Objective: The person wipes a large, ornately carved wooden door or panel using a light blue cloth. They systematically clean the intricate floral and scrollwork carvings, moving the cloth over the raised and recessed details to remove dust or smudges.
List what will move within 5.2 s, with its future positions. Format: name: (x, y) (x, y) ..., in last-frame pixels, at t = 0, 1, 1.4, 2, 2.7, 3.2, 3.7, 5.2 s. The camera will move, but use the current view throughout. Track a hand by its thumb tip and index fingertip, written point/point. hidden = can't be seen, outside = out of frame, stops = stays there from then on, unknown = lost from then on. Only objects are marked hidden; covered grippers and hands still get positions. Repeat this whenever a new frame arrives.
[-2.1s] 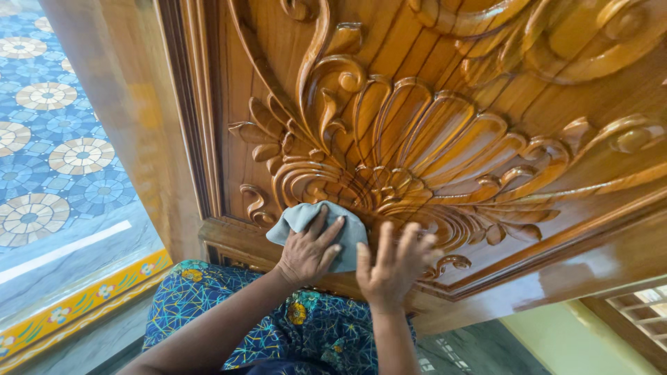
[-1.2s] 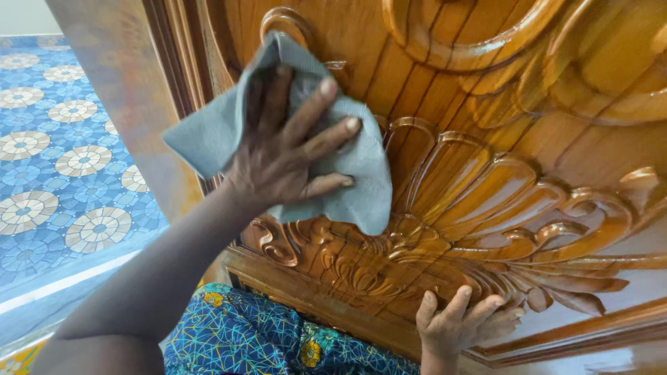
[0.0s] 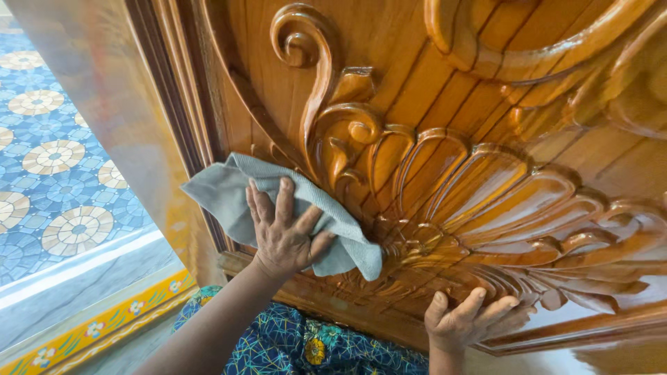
light blue cloth: (281, 214) (287, 173) (335, 106) (430, 216) (408, 291) (609, 246) (543, 280) outside
left hand: (332, 232)/(321, 200) (340, 196)/(331, 143) (404, 142)/(382, 38) (469, 244)/(473, 195) (435, 306)/(451, 280) (639, 310)/outside (580, 309)/(640, 280) (313, 239)/(320, 219)
right hand: (441, 295)/(484, 289) (444, 301)/(488, 295) (430, 302)/(469, 293) (420, 303)/(452, 292) (416, 307)/(452, 294) (405, 306)/(433, 295) (462, 350)/(501, 338) outside

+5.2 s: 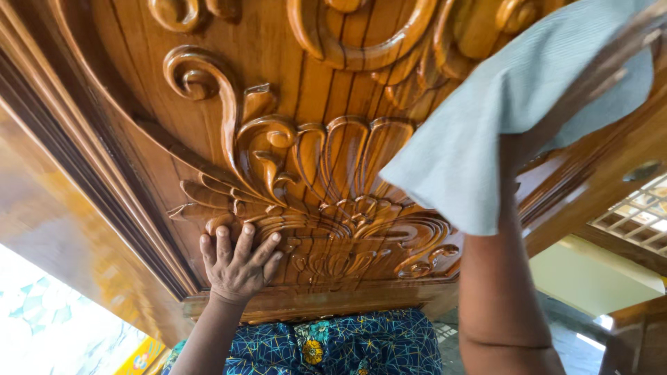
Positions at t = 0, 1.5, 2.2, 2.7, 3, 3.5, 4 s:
light blue cloth: (511, 115) (208, 146) (222, 211) (267, 186) (298, 169) (357, 136) (301, 149)
right hand: (491, 61)/(628, 5) (150, 152)/(177, 77) (191, 230)/(168, 170) unknown

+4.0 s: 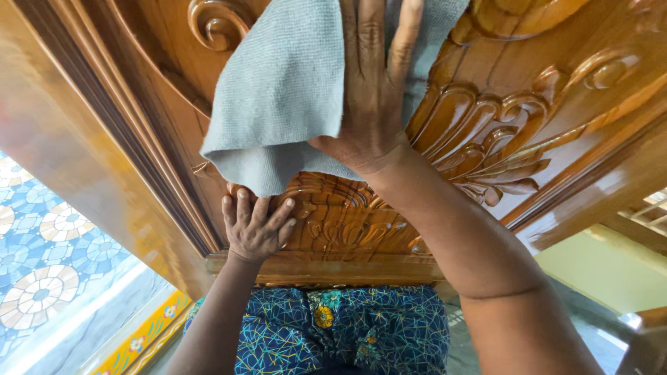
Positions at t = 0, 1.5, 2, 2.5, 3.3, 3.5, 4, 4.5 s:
light blue cloth: (318, 89) (492, 98) (511, 78) (572, 93) (491, 217) (471, 235) (423, 258) (371, 261)
left hand: (293, 218)/(291, 198) (290, 216)/(289, 196) (289, 216)/(288, 196) (287, 219)/(283, 199) (289, 219)/(286, 198) (287, 218)/(283, 197) (376, 289)/(380, 280) (354, 283)/(332, 256)
right hand: (276, 121)/(321, 8) (446, 73)/outside outside (644, 12)/outside (507, 180)/(526, 172) (478, 201)/(493, 195) (417, 229)/(436, 223) (342, 258)/(381, 225)

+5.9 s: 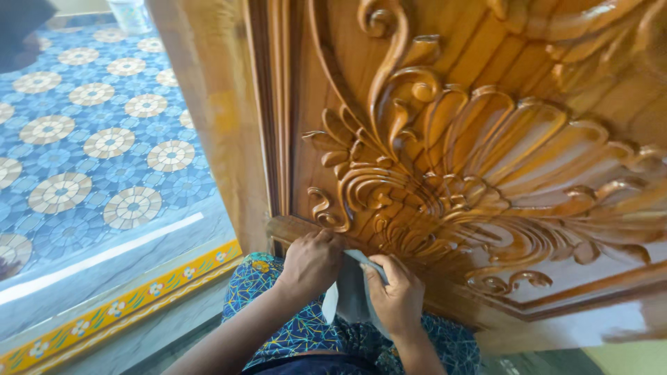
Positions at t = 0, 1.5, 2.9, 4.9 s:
light blue cloth: (352, 290) (293, 173) outside (547, 40)
left hand: (338, 253)/(340, 246) (257, 166)/(292, 145) outside (559, 33)/(574, 5)
right hand: (365, 264)/(371, 259) (510, 239)/(566, 230) (509, 241)/(564, 233) (510, 256)/(568, 253)

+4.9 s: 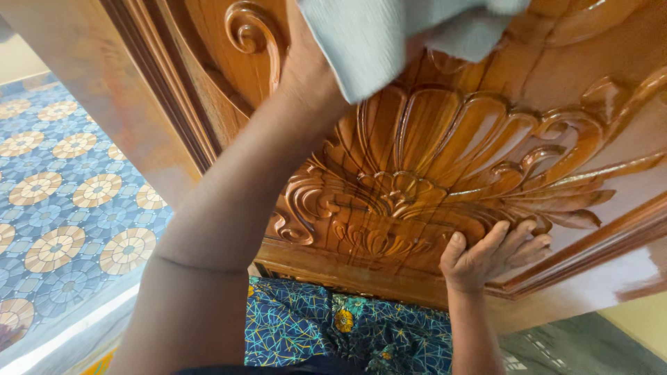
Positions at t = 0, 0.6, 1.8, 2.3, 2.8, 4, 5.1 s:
light blue cloth: (396, 36) (388, 172) hidden (255, 106) (292, 219) (511, 138) (485, 222)
left hand: (404, 28)/(404, 2) (405, 187)/(412, 148) (274, 274)/(265, 243) (267, 285)/(260, 261) (282, 317)/(280, 290) (322, 320)/(319, 295) (317, 314)/(318, 289)
right hand: (461, 235)/(507, 220) (426, 266)/(478, 249) unknown

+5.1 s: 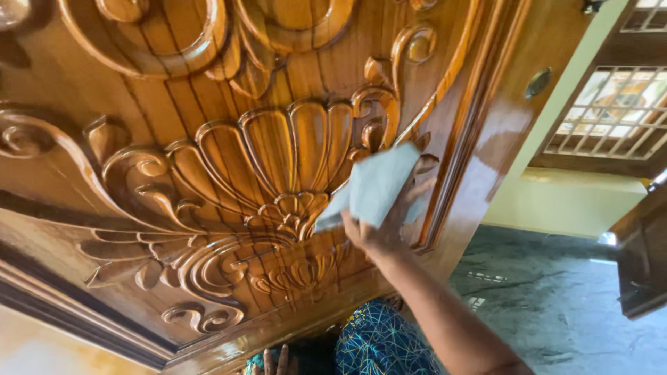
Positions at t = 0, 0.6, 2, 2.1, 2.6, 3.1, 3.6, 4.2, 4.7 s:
light blue cloth: (375, 187) hidden (321, 338) (316, 352) (288, 335) (77, 184) (151, 284) (244, 320) (93, 265)
left hand: (303, 366)/(290, 342) (297, 365)/(285, 341) (311, 361)/(285, 333) (310, 359)/(298, 335) (250, 346)/(227, 319) (141, 142)/(119, 98) (218, 243)/(168, 218) (275, 303)/(258, 291) (157, 231)/(93, 201)

